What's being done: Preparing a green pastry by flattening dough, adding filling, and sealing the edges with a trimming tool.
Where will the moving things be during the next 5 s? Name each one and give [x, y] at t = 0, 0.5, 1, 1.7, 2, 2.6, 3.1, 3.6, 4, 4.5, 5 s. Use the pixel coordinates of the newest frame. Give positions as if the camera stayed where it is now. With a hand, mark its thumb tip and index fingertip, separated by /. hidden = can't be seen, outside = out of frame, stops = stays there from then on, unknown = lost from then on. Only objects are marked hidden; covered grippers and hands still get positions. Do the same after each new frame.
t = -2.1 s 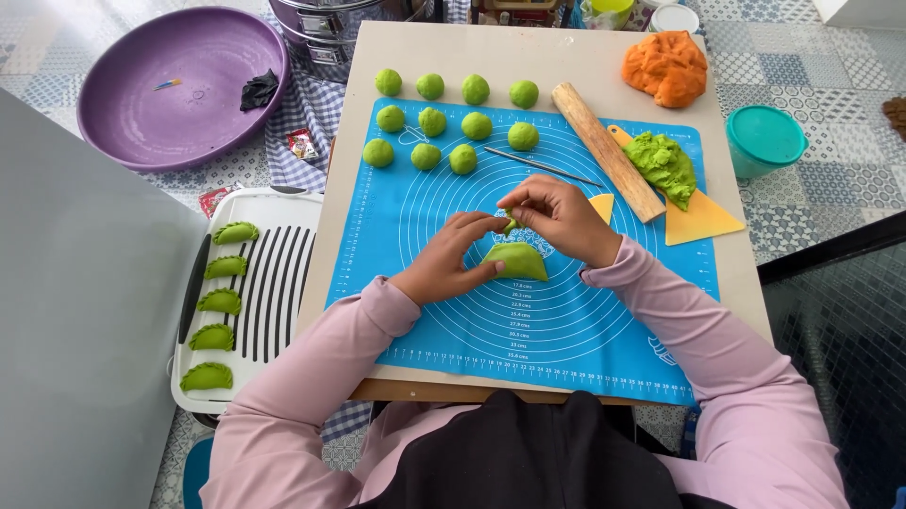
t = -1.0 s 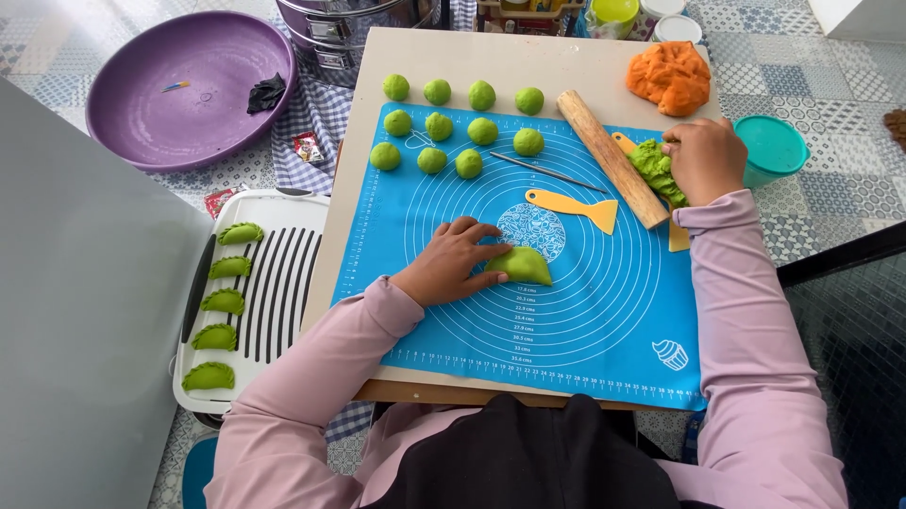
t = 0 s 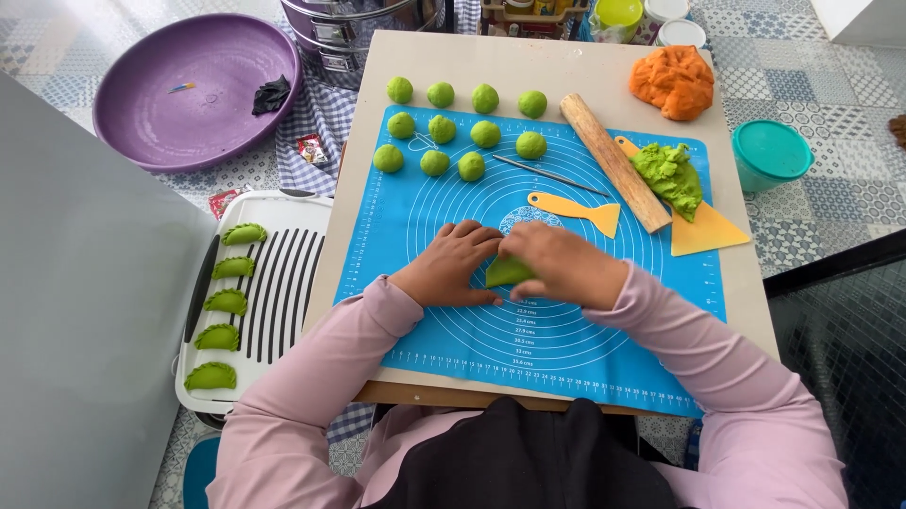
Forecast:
green half-moon pastry: [511, 270] [501, 268] [547, 206] [533, 270] [529, 266] [521, 260] [513, 253] [514, 253] [516, 254] [517, 256] [529, 254]
left hand: [505, 302]/[511, 248] [509, 291]/[505, 215] [515, 241]/[510, 219] [548, 289]/[552, 274] [538, 280]/[538, 259] [543, 275]/[537, 255] [535, 262]/[531, 240] [535, 269]/[532, 240] [542, 268]/[533, 224] [539, 270]/[536, 247] [536, 270]/[533, 256]
right hand: [512, 297]/[502, 258] [504, 280]/[497, 265] [534, 203]/[535, 179] [506, 236]/[514, 254] [510, 238]/[518, 255] [512, 242]/[513, 243] [513, 240]/[512, 213] [521, 239]/[511, 225] [521, 232]/[520, 232] [510, 237]/[511, 243] [529, 213]/[499, 213]

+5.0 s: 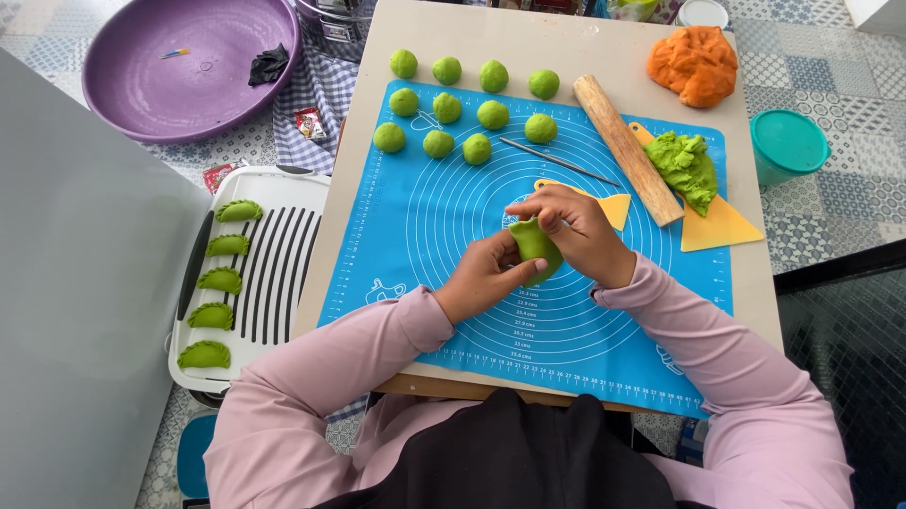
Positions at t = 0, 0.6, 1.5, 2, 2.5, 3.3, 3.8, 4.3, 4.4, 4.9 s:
green half-moon pastry: [535, 249] [538, 250] [516, 231] [525, 238] [526, 225] [527, 237] [539, 223] stops
left hand: [541, 265]/[539, 250] [543, 267]/[541, 252] [534, 254]/[517, 216] [522, 239]/[529, 228] [511, 220]/[527, 202] [518, 226]/[530, 216] [509, 215]/[533, 214] [514, 222]/[505, 175] [513, 220]/[510, 181] [507, 211]/[521, 215]
right hand: [538, 207]/[505, 205] [539, 218]/[509, 203] [524, 215]/[521, 214] [538, 219]/[517, 198] [529, 241]/[518, 221] [522, 256]/[525, 236] [538, 242]/[536, 218] [540, 239]/[538, 218] [538, 239]/[536, 218] [534, 244]/[532, 221]

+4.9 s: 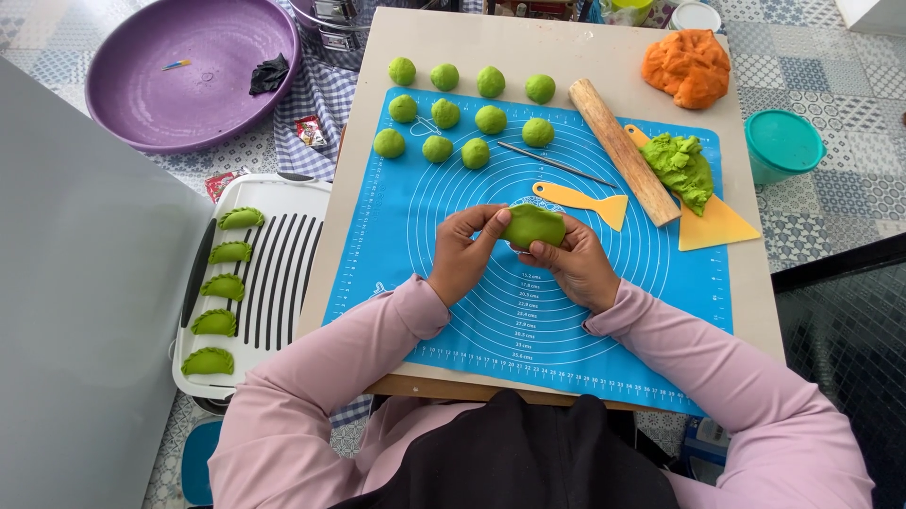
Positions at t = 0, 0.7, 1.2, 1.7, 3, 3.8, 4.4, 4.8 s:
green half-moon pastry: [532, 226] [530, 232] [527, 237] [524, 230] [519, 231] [527, 247] [520, 272] [520, 272]
left hand: [504, 211]/[518, 215] [509, 215]/[512, 211] [516, 219]/[525, 217] [532, 243]/[535, 218] [535, 249]/[531, 233] [541, 260]/[534, 228] [481, 245]/[474, 211] [438, 281]/[415, 225]
right hand: [531, 243]/[528, 221] [525, 248]/[528, 230] [518, 257]/[523, 238] [529, 247]/[530, 232] [548, 223]/[548, 220] [538, 226]/[537, 224] [586, 192]/[585, 168] [579, 219]/[578, 192]

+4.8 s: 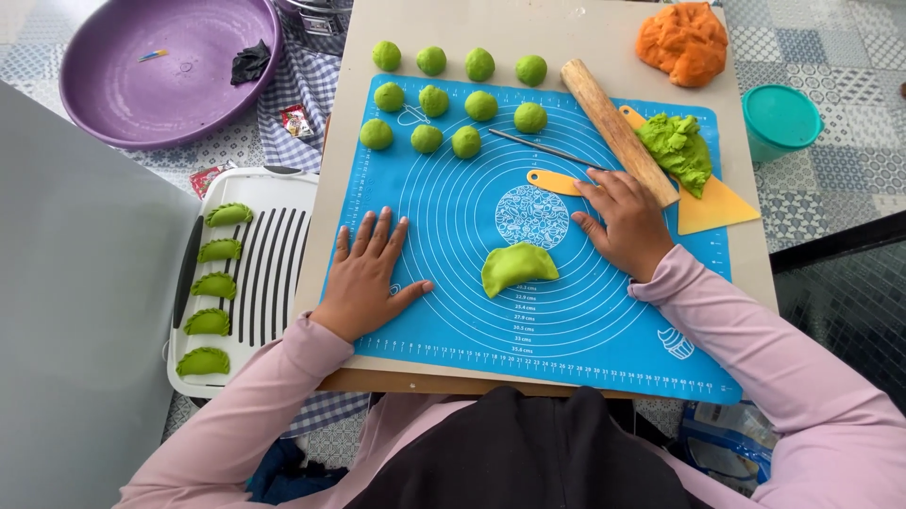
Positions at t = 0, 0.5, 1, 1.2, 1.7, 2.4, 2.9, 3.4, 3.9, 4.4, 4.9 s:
thin metal trimming rod: [546, 148] [538, 148] [535, 171] [531, 192] [577, 175] [540, 260] [537, 260] [546, 250] [537, 242] [527, 251] [526, 260]
left hand: [433, 281]/[407, 223] [428, 288]/[403, 236] [440, 247]/[428, 205] [481, 209]/[485, 187] [479, 186]/[484, 149] [491, 222]/[518, 211] [500, 244]/[516, 207] [499, 232]/[520, 209] [500, 230]/[506, 218] [489, 244]/[498, 234] [482, 260]/[492, 252]
right hand: [576, 211]/[574, 182] [583, 158]/[590, 166] [582, 191]/[595, 198] [571, 226]/[576, 234] [565, 243]/[564, 232] [568, 308]/[558, 279] [572, 301]/[580, 300] [590, 272]/[592, 268] [581, 247]/[585, 248] [570, 249]/[572, 258] [561, 253]/[566, 258]

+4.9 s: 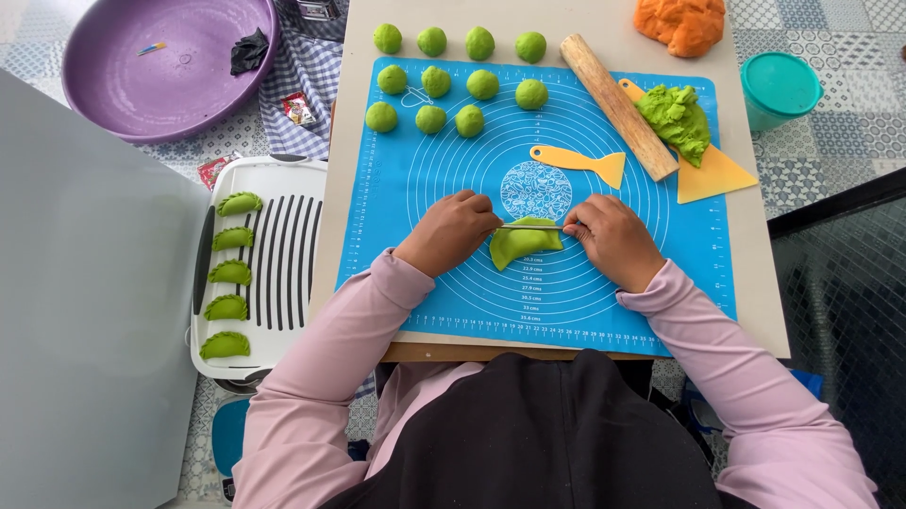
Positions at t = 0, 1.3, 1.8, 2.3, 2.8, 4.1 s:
thin metal trimming rod: [534, 228] [531, 208] [521, 227] [517, 221] [510, 216] [503, 215]
left hand: [490, 233]/[499, 225] [489, 208]/[501, 193] [483, 241]/[485, 240] [470, 245]/[485, 233] [468, 236]/[479, 225] [473, 230]/[469, 227]
right hand: [566, 223]/[571, 228] [566, 206]/[570, 208] [552, 210]/[556, 214] [546, 203]/[557, 199] [539, 191]/[549, 194] [526, 193]/[532, 188]

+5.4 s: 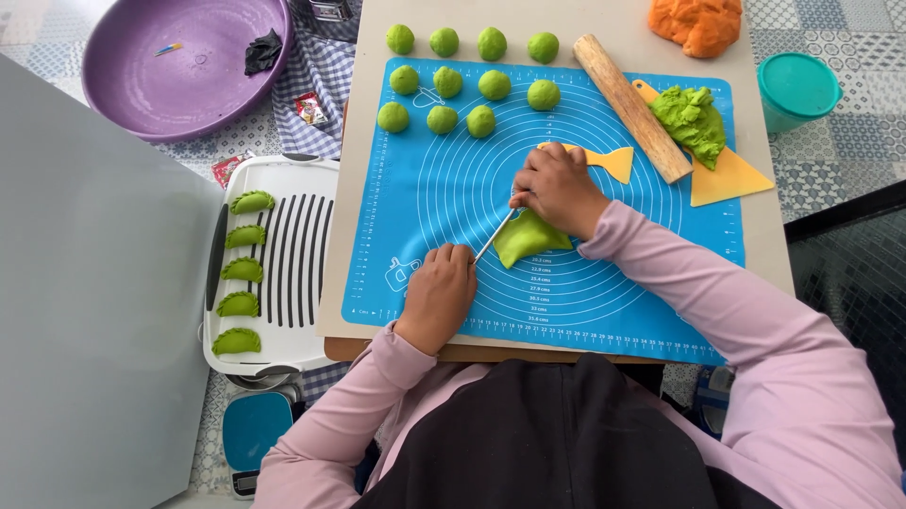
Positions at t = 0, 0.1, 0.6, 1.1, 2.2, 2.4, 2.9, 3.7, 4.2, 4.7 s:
thin metal trimming rod: [494, 236] [497, 236] [512, 255] [502, 264] [533, 236] [528, 233] [516, 227] [536, 214] [544, 215] [549, 184]
left hand: [470, 265]/[467, 262] [465, 266]/[465, 262] [469, 224]/[499, 209] [471, 256]/[492, 215] [486, 264]/[510, 236] [501, 260]/[509, 226] [534, 281]/[486, 224] [540, 255]/[505, 187] [546, 249]/[522, 176] [483, 228]/[457, 169]
right hand: [507, 197]/[529, 196] [514, 205]/[543, 199] [531, 284]/[541, 287] [506, 295]/[531, 305] [557, 216]/[566, 222] [549, 215]/[558, 221] [537, 209]/[549, 210] [572, 213]/[579, 219] [580, 217]/[584, 222] [593, 214]/[593, 214]

